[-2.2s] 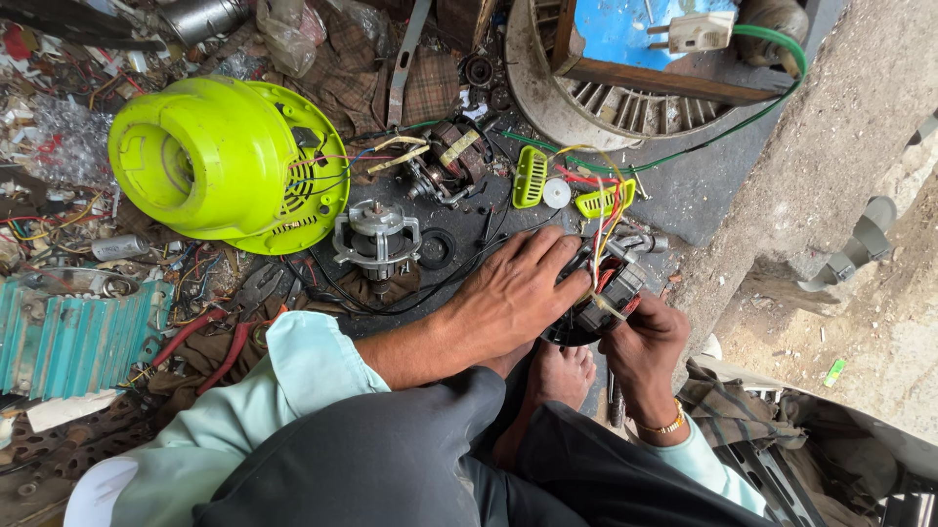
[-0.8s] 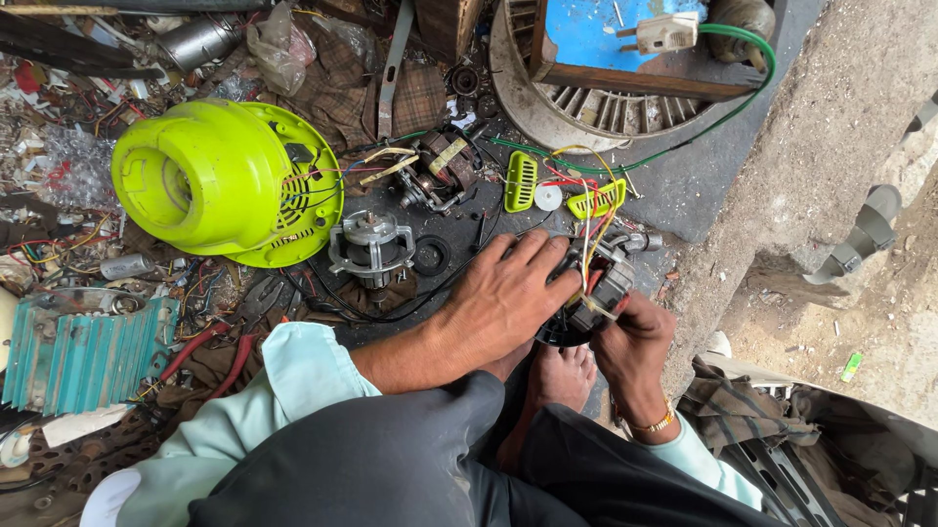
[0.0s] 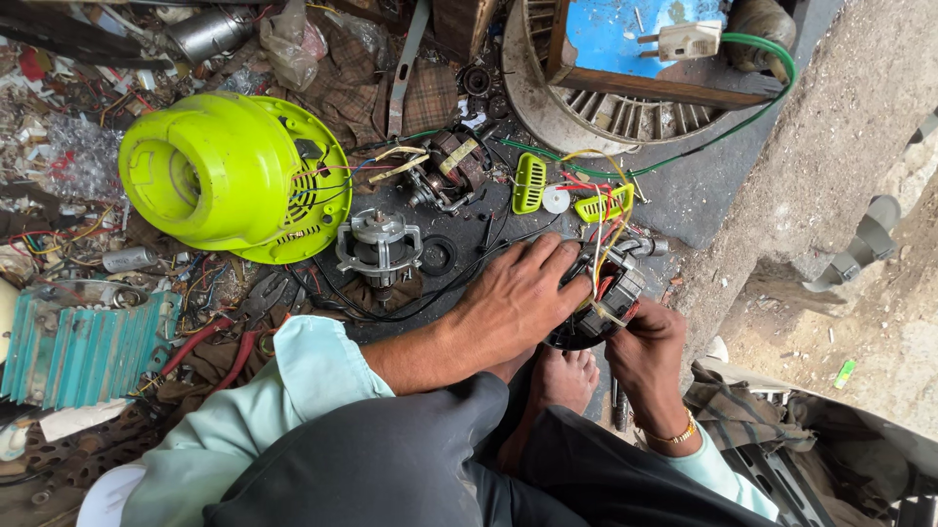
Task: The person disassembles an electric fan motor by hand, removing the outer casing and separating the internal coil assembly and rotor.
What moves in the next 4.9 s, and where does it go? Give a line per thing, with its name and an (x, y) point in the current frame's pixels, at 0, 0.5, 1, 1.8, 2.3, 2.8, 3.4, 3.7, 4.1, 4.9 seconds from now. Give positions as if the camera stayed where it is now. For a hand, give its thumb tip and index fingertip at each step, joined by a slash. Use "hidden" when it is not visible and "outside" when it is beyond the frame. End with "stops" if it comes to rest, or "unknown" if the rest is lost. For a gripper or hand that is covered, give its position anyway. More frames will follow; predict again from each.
right hand: (596, 309)/(598, 313) (653, 315)/(650, 297) (635, 310)/(633, 296) (604, 305)/(599, 311) (604, 304)/(601, 312) (598, 307)/(599, 313) (599, 301)/(599, 306) (596, 303)/(595, 311) (593, 300)/(592, 314) (589, 302)/(586, 310)

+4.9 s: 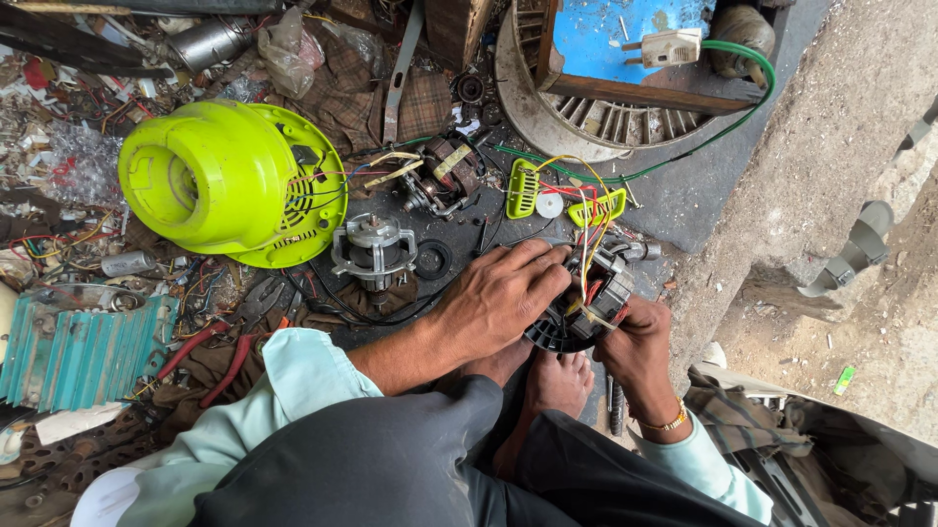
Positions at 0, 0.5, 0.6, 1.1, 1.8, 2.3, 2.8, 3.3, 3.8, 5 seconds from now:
motor stator with copper coils and coloured wires: (595, 294) (595, 292) (595, 293) (593, 290) (592, 286) (591, 288) (594, 288) (599, 292) (597, 292) (572, 333)
left hand: (549, 293)/(557, 275) (545, 288)/(553, 271) (544, 291)/(556, 271) (542, 291)/(568, 269) (545, 309)/(561, 280) (544, 309)/(563, 276) (535, 310)/(558, 289) (535, 304)/(560, 295) (548, 306)/(559, 295) (548, 373)/(569, 352)
right hand: (584, 304)/(581, 312) (600, 320)/(588, 324) (599, 320)/(590, 324) (598, 319)/(599, 332) (604, 331)/(604, 326) (606, 342)/(609, 336) (651, 306)/(631, 290) (635, 283)/(618, 256) (633, 305)/(612, 253) (602, 304)/(561, 302)

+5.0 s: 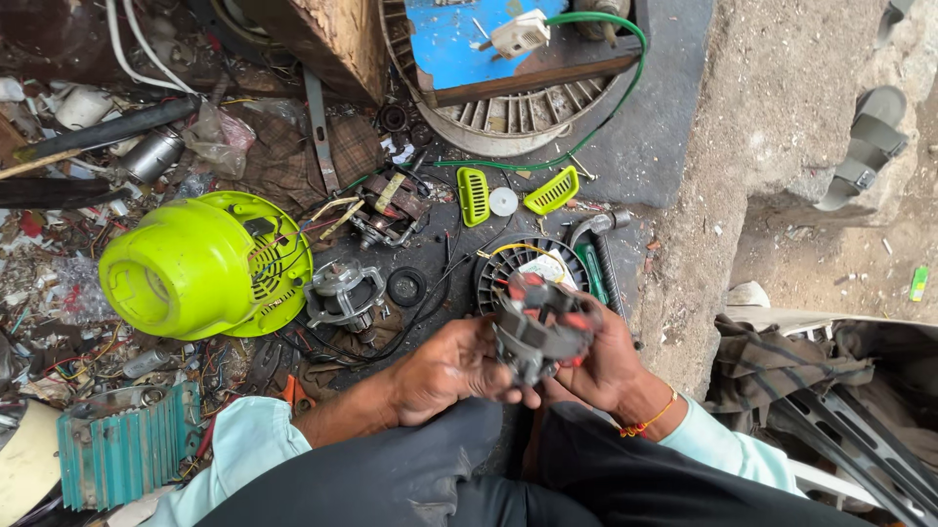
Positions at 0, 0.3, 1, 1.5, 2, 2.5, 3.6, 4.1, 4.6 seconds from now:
motor stator with copper coils and coloured wires: (541, 328) (533, 324) (518, 301) (521, 307) (519, 306) (519, 306) (527, 305) (491, 290) (516, 311)
left hand: (504, 377)/(533, 349) (499, 363)/(530, 354) (492, 355)/(513, 329) (497, 361)/(516, 341) (494, 353)/(510, 341) (497, 362)/(496, 312) (475, 349)/(510, 293) (485, 339)/(482, 301) (504, 375)/(501, 327)
right hand: (576, 288)/(535, 297) (567, 302)/(536, 306) (546, 401)/(551, 337) (529, 376)/(546, 354) (534, 355)/(532, 335) (560, 346)/(544, 327) (608, 339)/(604, 319) (607, 324)/(611, 301) (570, 324)/(563, 305)

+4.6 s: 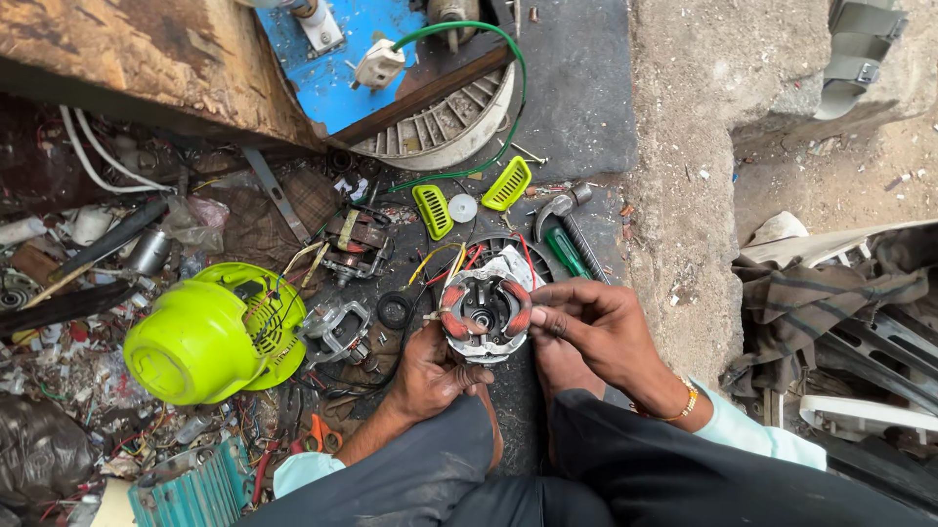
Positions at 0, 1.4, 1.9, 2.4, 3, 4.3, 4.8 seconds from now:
motor stator with copper coils and coloured wires: (485, 313) (498, 319) (378, 282) (489, 328) (491, 321) (529, 298) (527, 299)
left hand: (488, 376)/(477, 331) (501, 374)/(492, 334) (415, 346)/(408, 302) (479, 374)/(471, 337) (494, 367)/(481, 321) (502, 346)/(503, 307) (507, 349)/(500, 308)
right hand: (538, 314)/(531, 297) (561, 282)/(554, 265) (535, 318)/(536, 294) (566, 323)/(553, 304) (494, 331)/(496, 318) (538, 304)/(536, 287) (532, 306)/(535, 295)

